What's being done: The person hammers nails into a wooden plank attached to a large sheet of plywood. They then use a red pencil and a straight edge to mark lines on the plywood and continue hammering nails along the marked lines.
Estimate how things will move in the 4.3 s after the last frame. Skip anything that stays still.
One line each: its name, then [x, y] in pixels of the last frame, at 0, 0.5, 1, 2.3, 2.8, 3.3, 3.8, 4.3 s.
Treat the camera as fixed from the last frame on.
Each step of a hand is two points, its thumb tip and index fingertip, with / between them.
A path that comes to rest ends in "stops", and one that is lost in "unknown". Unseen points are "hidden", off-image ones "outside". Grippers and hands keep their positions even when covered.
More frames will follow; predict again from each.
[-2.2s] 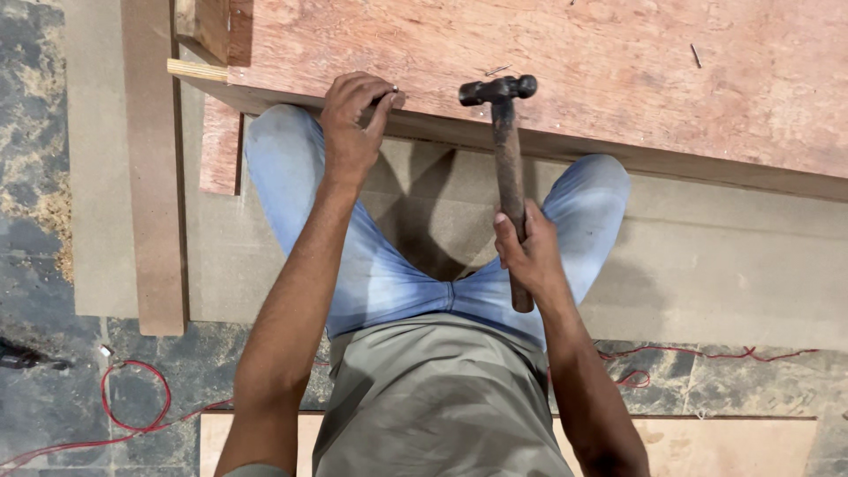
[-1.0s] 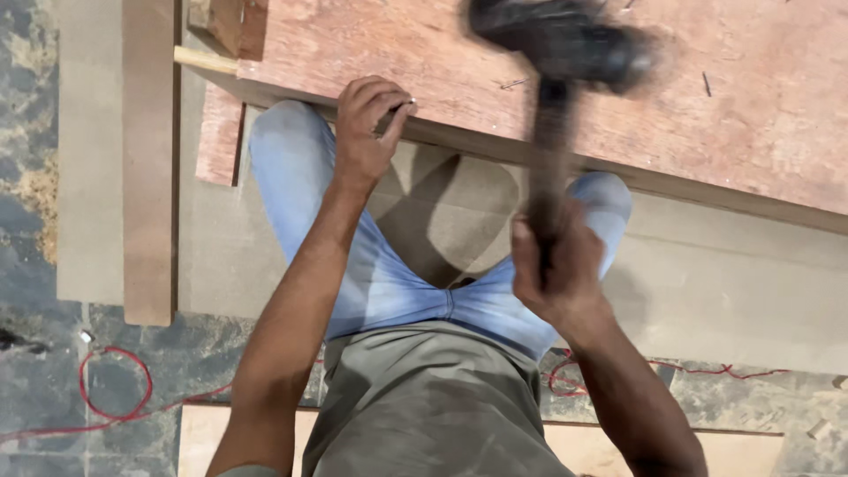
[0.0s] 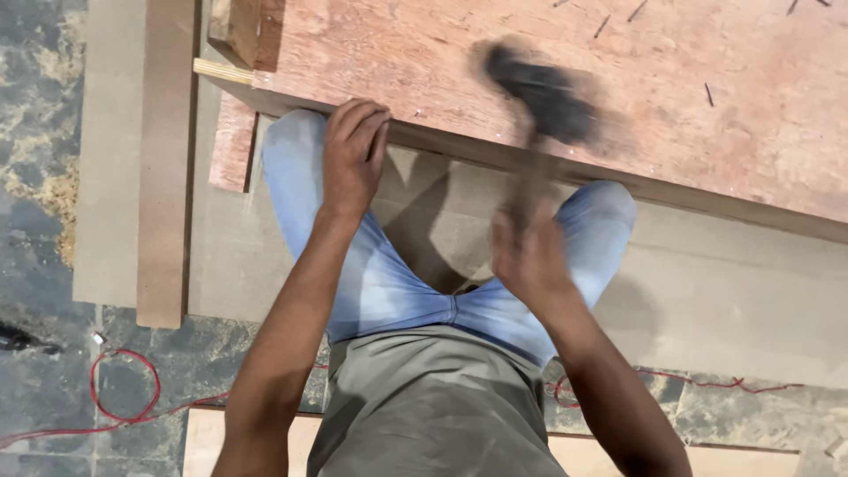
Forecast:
ball-peen hammer with wooden handle: [534, 162] [462, 155] [453, 168] [505, 168] [465, 159] [568, 179] [500, 157] [492, 163]
small steel nail: hidden hidden hidden hidden hidden hidden [351, 117] [340, 89]
left hand: [388, 128]/[389, 113] [387, 158]/[383, 141] [346, 131]/[371, 129] [347, 125]/[371, 124] [360, 130]/[326, 116] [501, 110]/[505, 94] [348, 123]/[346, 110] [337, 94]/[333, 86]
right hand: [490, 216]/[500, 206] [477, 221]/[495, 209] [472, 237]/[487, 216] [490, 226]/[501, 213] [473, 216]/[485, 205] [539, 220]/[539, 224] [481, 200]/[485, 206] [475, 203]/[477, 206]

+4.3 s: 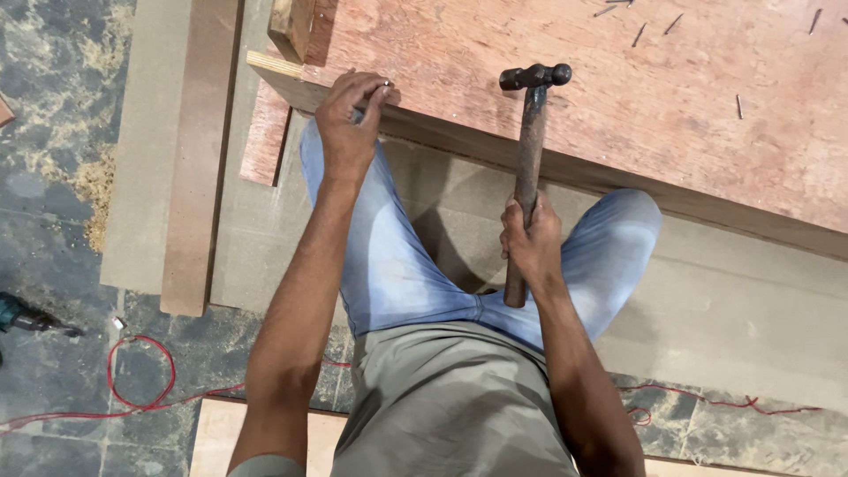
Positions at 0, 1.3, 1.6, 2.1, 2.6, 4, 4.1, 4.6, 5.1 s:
ball-peen hammer with wooden handle: [529, 162] [449, 129] [557, 132] [544, 128] [454, 122] [479, 136] [552, 188] [438, 134] [447, 125]
left hand: [383, 89]/[381, 80] [391, 96]/[385, 86] [388, 96]/[384, 87] [389, 97]/[384, 90] [366, 111]/[367, 96] [344, 135]/[351, 102] [349, 138]/[353, 107] [353, 140]/[357, 109] [350, 140]/[359, 109]
right hand: [510, 200]/[511, 204] [463, 182]/[481, 171] [497, 199]/[505, 186] [499, 195]/[508, 182] [466, 172]/[481, 153] [465, 194]/[472, 182] [467, 196]/[474, 184] [454, 195]/[468, 183] [454, 187]/[466, 163]

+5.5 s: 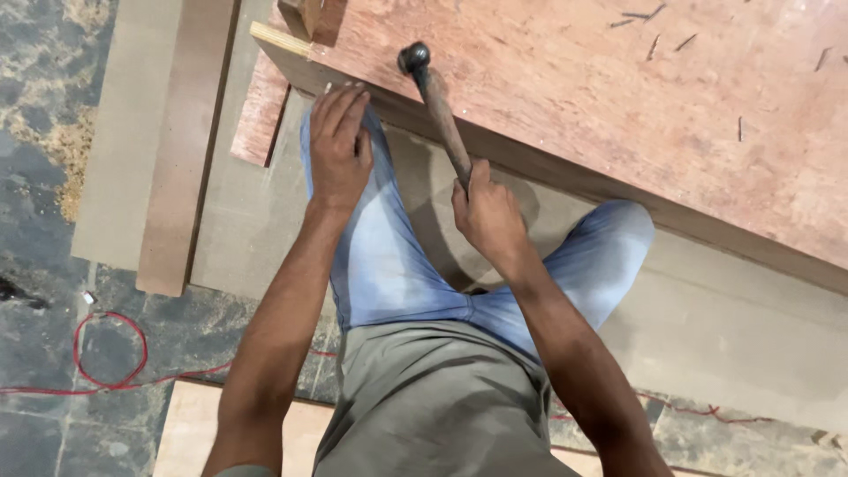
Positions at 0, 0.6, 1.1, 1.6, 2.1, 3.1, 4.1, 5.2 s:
ball-peen hammer with wooden handle: [444, 126] [519, 65] stops
left hand: [358, 133]/[366, 99] [499, 165]/[457, 130] [566, 248]/[579, 226] [446, 148]/[453, 97] [307, 355]/[295, 374] unknown
right hand: [457, 185]/[475, 174] [714, 101]/[738, 84] [746, 220]/[759, 202] [587, 130]/[593, 108] [384, 160]/[340, 110] unknown

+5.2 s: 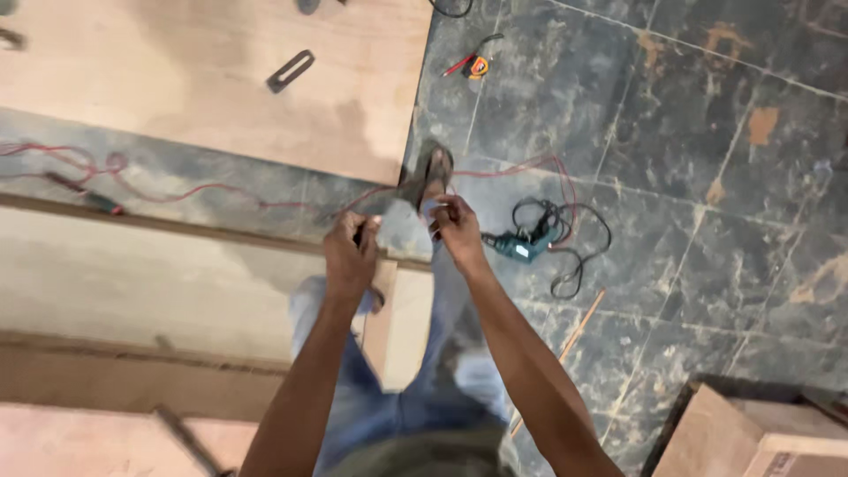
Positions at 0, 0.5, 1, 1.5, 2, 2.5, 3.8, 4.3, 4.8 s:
red pencil: [458, 65] [471, 64] [446, 66] [316, 117] outside outside outside stops
left hand: [377, 220]/[367, 227] [411, 165]/[417, 171] [368, 164]/[367, 171] [243, 267]/[270, 290] [16, 305]/[34, 296] outside [20, 375]/outside stops
right hand: [439, 215]/[436, 201] [450, 72]/[455, 66] [444, 80]/[446, 76] [247, 97]/[260, 83] outside outside outside stops

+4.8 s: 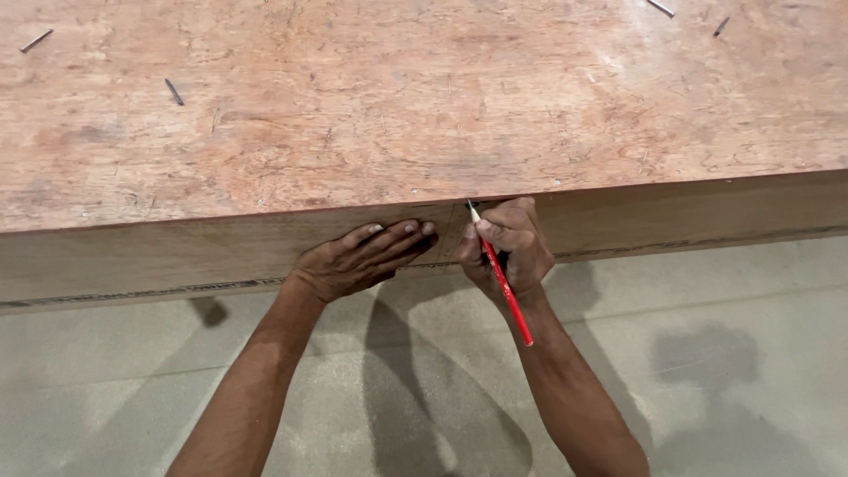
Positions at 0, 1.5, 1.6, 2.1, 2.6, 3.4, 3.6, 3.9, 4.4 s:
red pencil: [501, 274] [503, 275] [502, 275] [537, 288] [584, 187] [553, 172] [554, 176] [561, 178] [561, 178]
right hand: [470, 213]/[488, 230] [475, 214]/[489, 230] [475, 214]/[489, 229] [497, 236]/[511, 236] [514, 180]/[508, 173] [505, 182]/[490, 172] stops

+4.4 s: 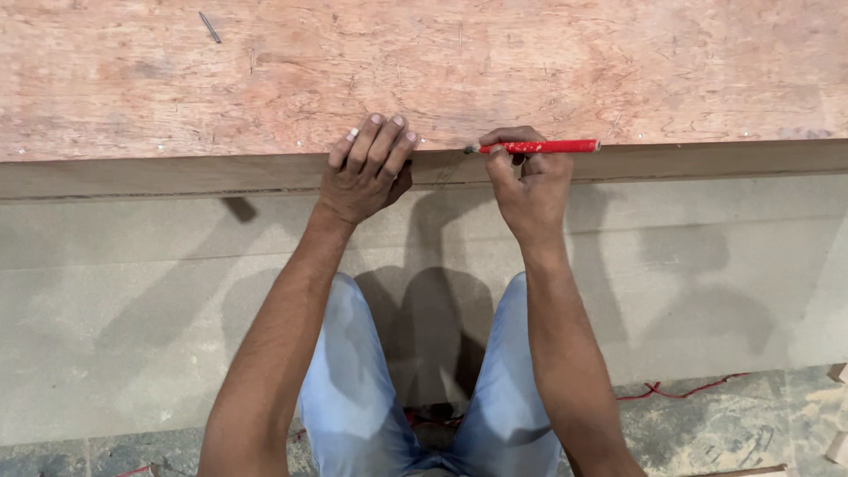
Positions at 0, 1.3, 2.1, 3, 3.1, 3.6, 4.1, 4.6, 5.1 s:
red pencil: [537, 147] [532, 152] [534, 153] outside outside outside outside outside outside
left hand: [401, 156]/[413, 135] [404, 154]/[414, 135] [402, 157]/[413, 138] [413, 129]/[408, 97] [401, 37]/outside outside outside outside outside
right hand: [494, 149]/[485, 137] [496, 153]/[487, 145] [490, 150]/[484, 138] outside outside outside outside outside outside

